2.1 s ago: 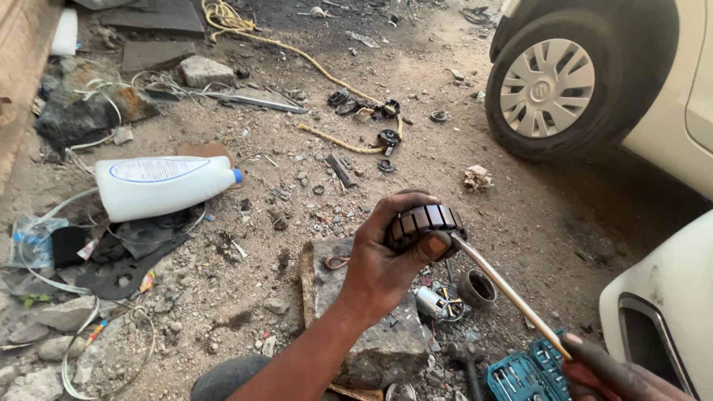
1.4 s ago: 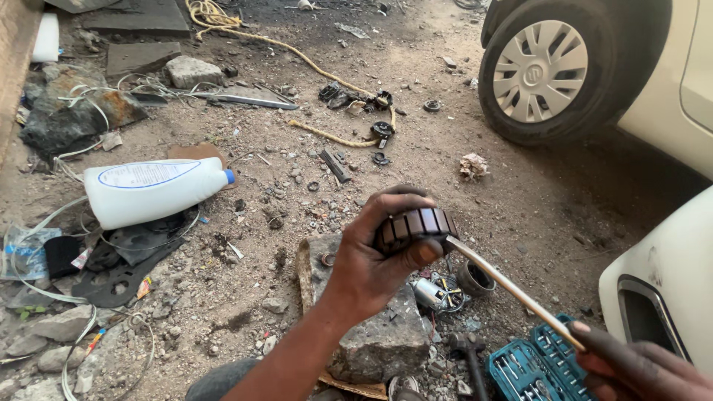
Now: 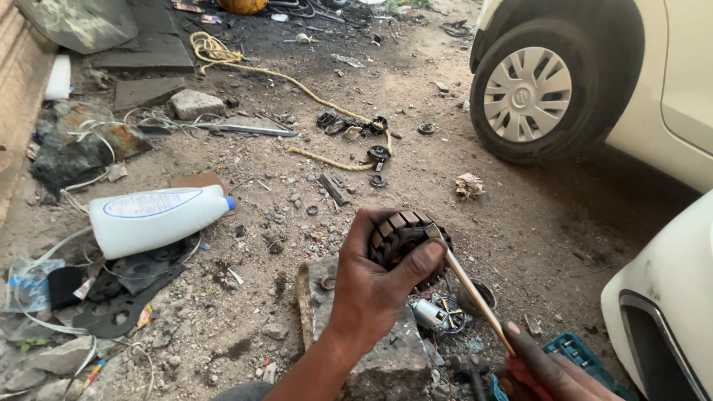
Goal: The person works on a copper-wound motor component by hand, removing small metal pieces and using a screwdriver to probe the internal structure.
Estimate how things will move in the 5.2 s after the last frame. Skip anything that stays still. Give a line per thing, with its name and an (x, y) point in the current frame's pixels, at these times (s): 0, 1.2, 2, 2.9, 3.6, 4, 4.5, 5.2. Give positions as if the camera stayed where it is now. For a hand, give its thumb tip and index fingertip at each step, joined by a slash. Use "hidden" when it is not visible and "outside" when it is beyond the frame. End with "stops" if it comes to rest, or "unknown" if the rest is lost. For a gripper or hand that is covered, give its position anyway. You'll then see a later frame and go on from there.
round copper-wound motor armature: (408, 247) (445, 280) (431, 279) (425, 288) (425, 291) (425, 288) (381, 237) (387, 277)
long screwdriver with red handle: (486, 312) hidden outside stops
left hand: (433, 252)/(408, 234) (467, 302)/(439, 231) (457, 285)/(425, 214) (431, 275)/(430, 213) (433, 312)/(444, 235) (424, 303)/(431, 248) (390, 248)/(376, 207) (408, 281)/(395, 213)
right hand: (512, 378)/(503, 332) (495, 307)/(497, 276) (553, 306)/(553, 300) (574, 281)/(551, 282) (562, 190)/(556, 192) (547, 204)/(542, 211) (669, 291)/(662, 298) (622, 282)/(632, 258)

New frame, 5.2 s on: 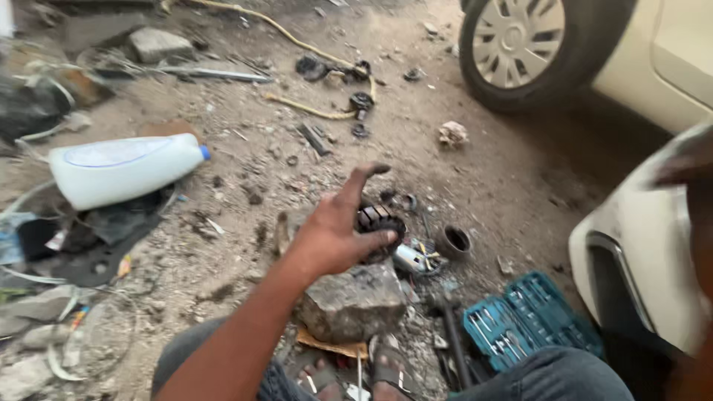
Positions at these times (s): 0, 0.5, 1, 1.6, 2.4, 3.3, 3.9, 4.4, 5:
round copper-wound motor armature: (377, 233) (397, 274) (374, 221) (316, 169) (374, 212) (201, 150) (360, 224) (389, 237) (384, 227)
left hand: (397, 236)/(385, 167) (417, 274)/(422, 189) (381, 240)/(389, 200) (309, 143)/(311, 143) (365, 216)/(387, 175) (167, 116)/(192, 117) (366, 198)/(378, 193) (398, 201)/(401, 202) (386, 185)/(389, 197)
right hand: (613, 232)/(625, 209) (439, 256)/(431, 247) (508, 219)/(498, 223) (556, 216)/(547, 210) (595, 206)/(602, 208) (621, 234)/(633, 239) (566, 200)/(575, 193) (435, 286)/(441, 248) (433, 265)/(438, 254)

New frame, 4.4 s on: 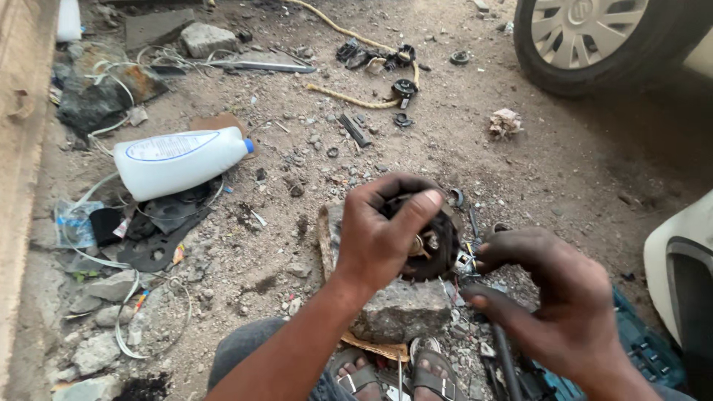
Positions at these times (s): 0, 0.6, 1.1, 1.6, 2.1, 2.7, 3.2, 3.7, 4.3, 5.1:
round copper-wound motor armature: (421, 238) (416, 227) (426, 234) (431, 266) (397, 244) (380, 193) (363, 233) (373, 235) (333, 159) (375, 227)
left hand: (432, 201)/(436, 201) (419, 183)/(423, 195) (430, 191)/(430, 202) (458, 255)/(446, 243) (423, 207)/(428, 216) (383, 153)/(379, 182) (390, 209)/(398, 212) (406, 231)/(404, 226) (315, 115)/(336, 141) (404, 205)/(394, 209)
right hand: (470, 295)/(478, 253) (470, 269)/(475, 258) (469, 259)/(477, 246) (541, 204)/(532, 203) (598, 200)/(617, 178) (690, 192)/(696, 201) (688, 184)/(688, 183) outside outside unknown

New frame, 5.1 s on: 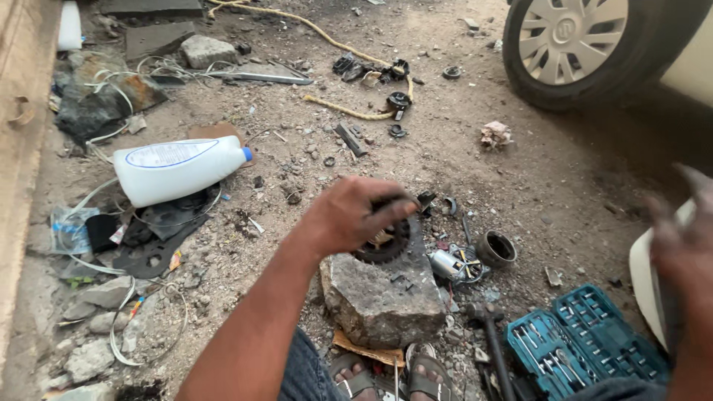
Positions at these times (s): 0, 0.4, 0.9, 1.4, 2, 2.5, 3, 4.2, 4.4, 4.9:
round copper-wound motor armature: (382, 232) (402, 242) (386, 208) (381, 202) (374, 203) (367, 194) (401, 206) (369, 189) (372, 194) (354, 173)
left hand: (411, 210)/(400, 215) (434, 221)/(426, 211) (381, 163)/(385, 172) (364, 157)/(368, 165) (376, 159)/(368, 187) (345, 146)/(363, 172) (388, 164)/(393, 180) (333, 151)/(358, 168) (350, 149)/(370, 170) (327, 131)/(336, 141)

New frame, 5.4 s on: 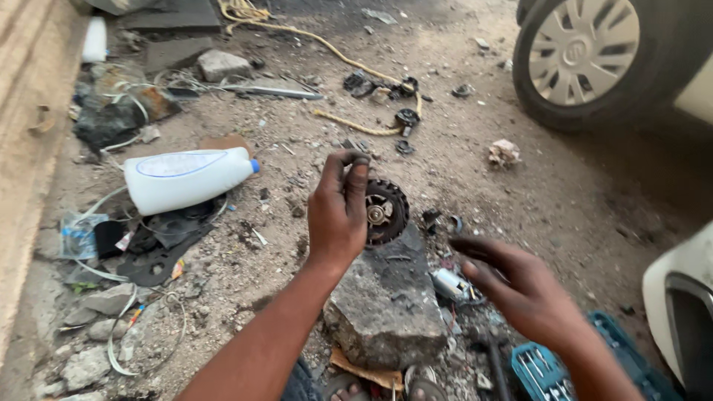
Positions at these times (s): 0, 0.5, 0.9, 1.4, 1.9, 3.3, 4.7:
round copper-wound motor armature: (379, 213) (389, 224) (392, 246) (383, 222) (373, 214) (383, 221) (354, 205)
left hand: (360, 166)/(361, 163) (372, 177)/(382, 180) (413, 206)/(407, 195) (363, 175)/(367, 176) (348, 166)/(356, 170) (371, 171)/(369, 173) (319, 158)/(341, 175)
right hand: (464, 268)/(454, 244) (478, 244)/(470, 249) (543, 243)/(534, 261) (510, 314)/(512, 317) (487, 356)/(490, 362) (442, 266)/(436, 230) (477, 273)/(485, 285)

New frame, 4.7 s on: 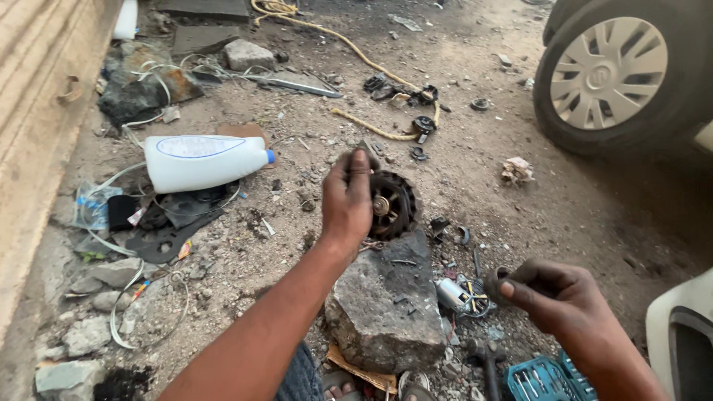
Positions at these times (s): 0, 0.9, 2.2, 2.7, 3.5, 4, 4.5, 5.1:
round copper-wound motor armature: (385, 205) (382, 238) (418, 223) (408, 246) (397, 213) (363, 197) (380, 203) (437, 233)
left hand: (359, 155)/(375, 174) (402, 185)/(401, 187) (405, 169)/(402, 170) (434, 200)/(415, 183) (393, 161)/(392, 165) (359, 150)/(351, 147) (368, 150)/(364, 151) (418, 181)/(416, 193)
right hand: (501, 287)/(508, 301) (584, 254)/(583, 252) (448, 271)/(441, 280) (538, 264)/(529, 264) (583, 291)/(579, 281) (704, 274)/(702, 280) (659, 286)/(667, 297) (458, 289)/(460, 256)

